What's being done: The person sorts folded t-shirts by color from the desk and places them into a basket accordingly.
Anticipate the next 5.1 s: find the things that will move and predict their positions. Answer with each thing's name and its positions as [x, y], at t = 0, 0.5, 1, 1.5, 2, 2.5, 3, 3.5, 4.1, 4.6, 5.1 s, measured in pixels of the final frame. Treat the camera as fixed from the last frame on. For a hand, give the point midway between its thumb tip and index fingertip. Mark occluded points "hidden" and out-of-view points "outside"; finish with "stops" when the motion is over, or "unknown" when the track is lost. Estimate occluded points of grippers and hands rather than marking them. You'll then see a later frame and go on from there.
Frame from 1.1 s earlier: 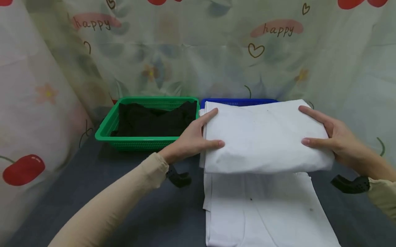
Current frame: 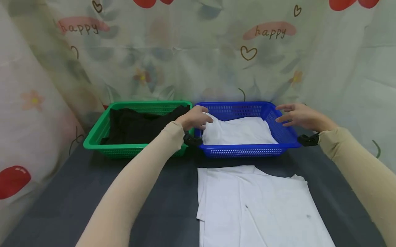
folded white t-shirt with small dark marks: [260, 209] [260, 209] [260, 209] [260, 209] [260, 209] [261, 212] [260, 211] [260, 212] [260, 212] [264, 207] [265, 188]
left hand: [211, 115] [209, 138] [204, 173] [203, 179] [212, 187] [220, 189] [221, 193] [219, 195] [218, 194] [217, 182] [210, 163]
right hand: [272, 116] [285, 123] [298, 167] [307, 191] [305, 194] [294, 195] [291, 199] [289, 200] [288, 199] [293, 185] [300, 161]

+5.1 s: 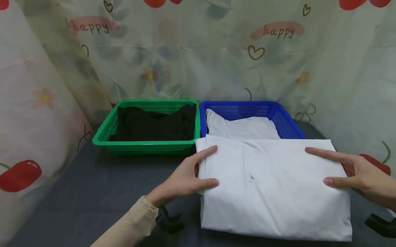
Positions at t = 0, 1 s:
folded white t-shirt with small dark marks: [273, 187] [260, 123]
left hand: [217, 161] [216, 108]
right hand: [308, 161] [293, 107]

